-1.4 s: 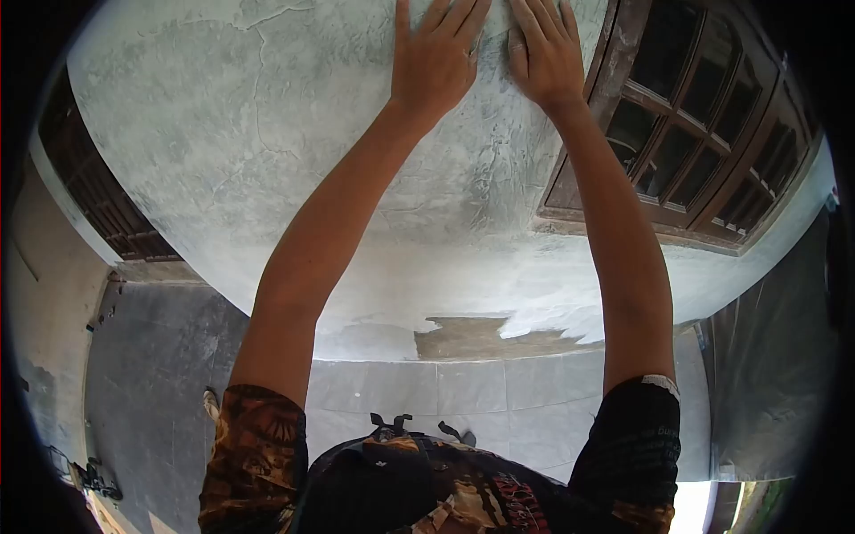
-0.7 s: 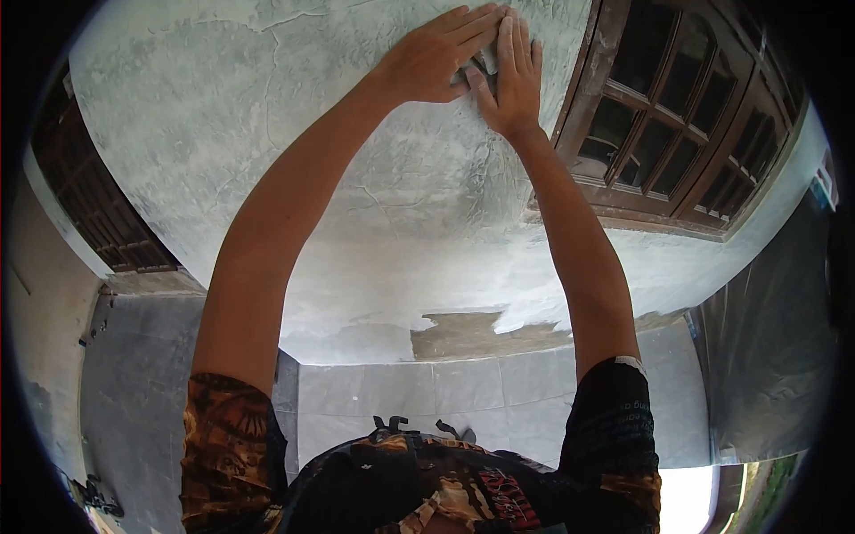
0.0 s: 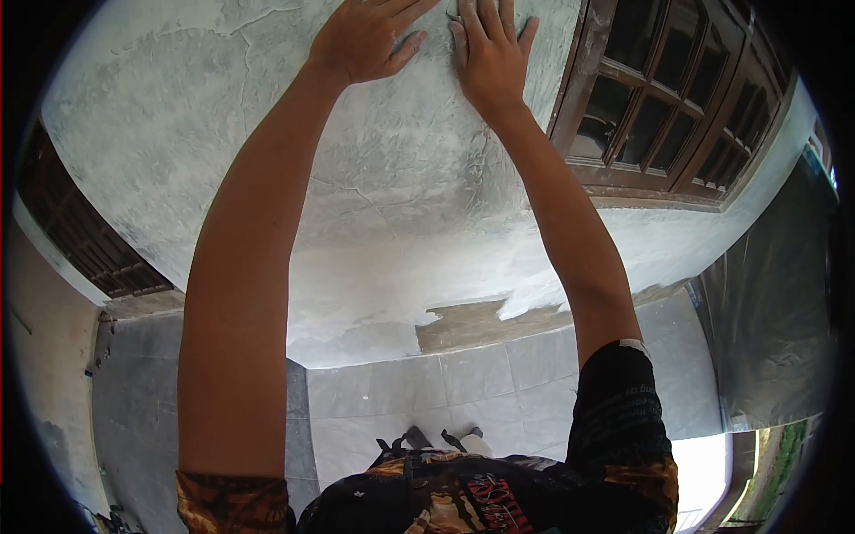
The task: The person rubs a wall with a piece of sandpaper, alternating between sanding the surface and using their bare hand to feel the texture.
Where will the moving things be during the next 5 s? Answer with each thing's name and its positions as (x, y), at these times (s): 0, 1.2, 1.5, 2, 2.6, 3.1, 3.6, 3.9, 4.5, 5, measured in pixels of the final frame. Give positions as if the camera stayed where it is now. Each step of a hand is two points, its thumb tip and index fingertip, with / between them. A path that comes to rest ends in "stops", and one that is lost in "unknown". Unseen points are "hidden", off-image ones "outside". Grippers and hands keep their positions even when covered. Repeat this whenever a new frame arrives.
folded pale sandpaper: (476, 12) (453, 52) (455, 54) (474, 7) (475, 10) (453, 59) (478, 8) (469, 32) (445, 65) (469, 37)
right hand: (452, 30)/outside (440, 72)/(440, 40) (437, 83)/(435, 52) (447, 39)/(451, 9) (451, 33)/outside (436, 90)/(435, 58) (453, 32)/(459, 0) (441, 55)/(450, 23) (415, 90)/(433, 61) (433, 57)/(451, 32)

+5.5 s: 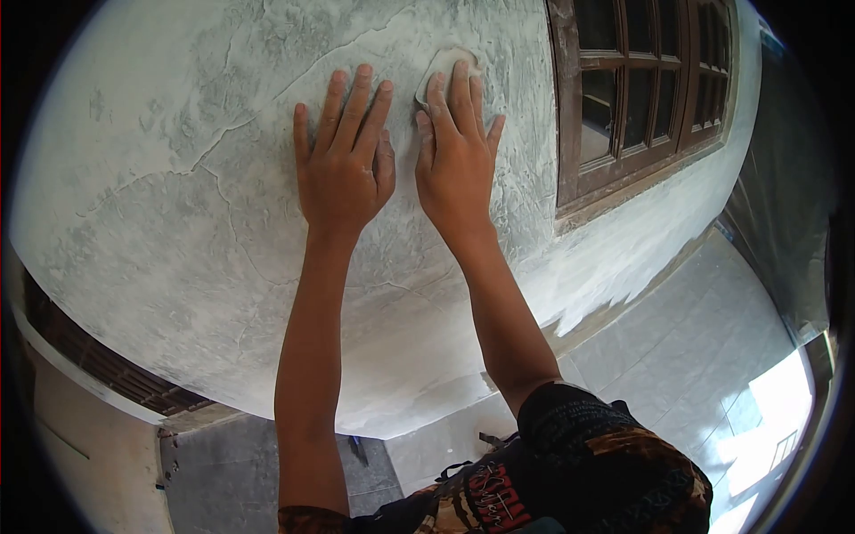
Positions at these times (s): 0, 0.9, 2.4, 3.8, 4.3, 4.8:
folded pale sandpaper: (449, 79) (449, 44) (445, 71) (439, 58) (444, 79) (449, 100)
right hand: (420, 119)/(430, 80) (420, 83)/(431, 46) (417, 123)/(421, 85) (435, 102)/(420, 61) (497, 44)/(463, 8) (489, 49)/(460, 14)

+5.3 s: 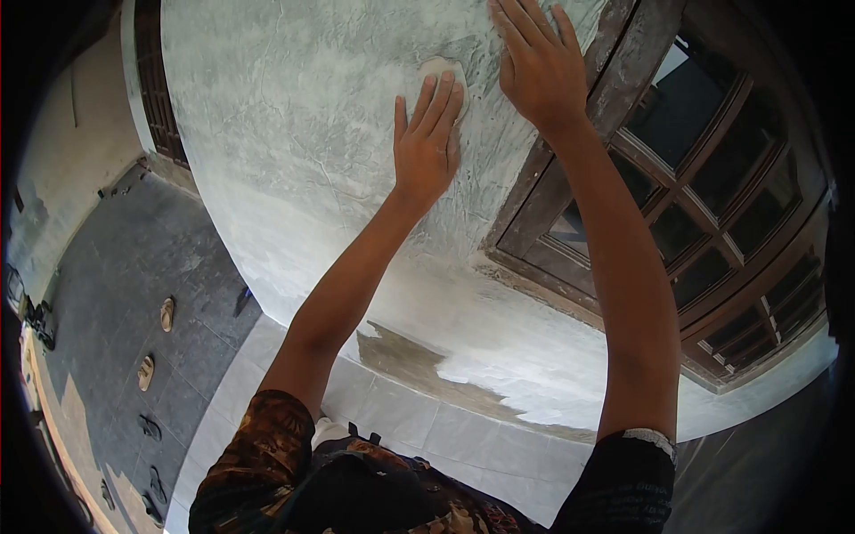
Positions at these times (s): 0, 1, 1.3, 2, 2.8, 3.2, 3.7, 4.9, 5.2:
folded pale sandpaper: (441, 83) (446, 70) (449, 33) (447, 36) (442, 70) (442, 46) (448, 33) (443, 75) (449, 73)
left hand: (454, 118)/(462, 84) (463, 108)/(469, 71) (469, 75)/(475, 38) (465, 78)/(470, 41) (456, 99)/(463, 63) (459, 83)/(464, 46) (455, 71)/(469, 33) (416, 100)/(452, 91) (421, 88)/(459, 80)

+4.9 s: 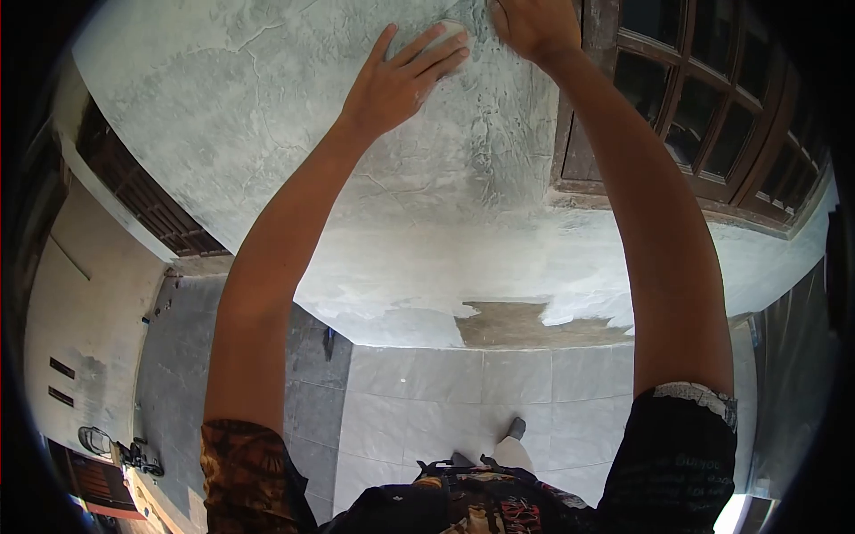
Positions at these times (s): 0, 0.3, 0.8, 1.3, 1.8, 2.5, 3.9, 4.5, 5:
folded pale sandpaper: (446, 44) (451, 40) (448, 35) (445, 29) (438, 9) (453, 34) hidden outside (478, 64)
left hand: (433, 77)/(463, 55) (431, 64)/(465, 43) outside (428, 50)/(461, 26) (434, 46)/(464, 20) (437, 57)/(466, 31) (418, 3)/outside (449, 20)/outside (416, 6)/outside
right hand: outside outside outside outside outside outside outside (462, 26)/outside (469, 87)/(453, 50)

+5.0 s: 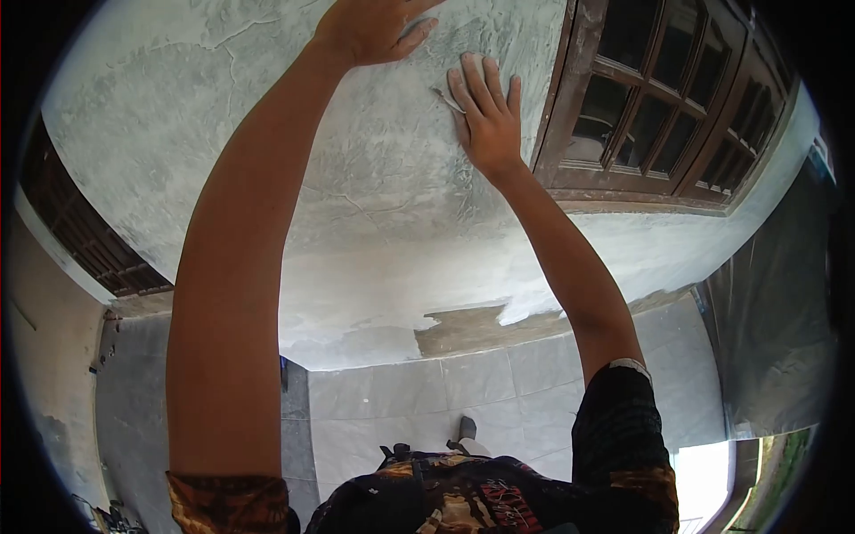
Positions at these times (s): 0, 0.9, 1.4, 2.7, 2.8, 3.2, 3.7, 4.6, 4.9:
folded pale sandpaper: (470, 83) (483, 31) (463, 68) (456, 73) (479, 19) (477, 28) (462, 64) (467, 63) (476, 32)
right hand: (457, 104)/(450, 68) (454, 52)/(466, 18) (441, 87)/(444, 56) (432, 92)/(437, 57) (450, 46)/(456, 11) (446, 50)/(455, 15) (435, 87)/(438, 53) (436, 86)/(447, 54) (448, 54)/(461, 21)

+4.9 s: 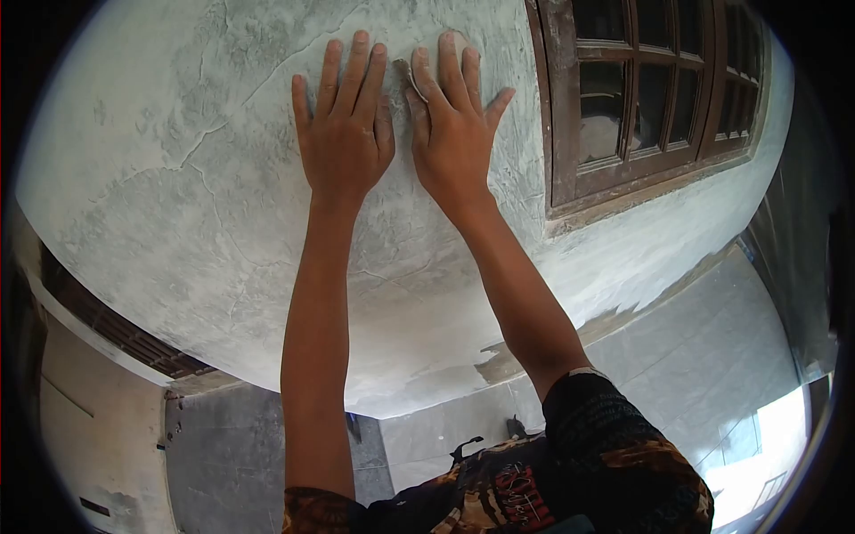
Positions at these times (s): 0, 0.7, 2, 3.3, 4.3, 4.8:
folded pale sandpaper: (434, 63) (435, 59) (441, 52) (462, 59) (470, 75) (469, 62)
left hand: (379, 93)/(389, 48) (379, 108)/(373, 66) (378, 123)/(384, 83) (398, 126)/(405, 84) unknown
right hand: (414, 98)/(413, 57) (413, 92)/(408, 52) (412, 84)/(417, 42) (438, 88)/(439, 46) (439, 107)/(448, 64) (443, 93)/(449, 47)

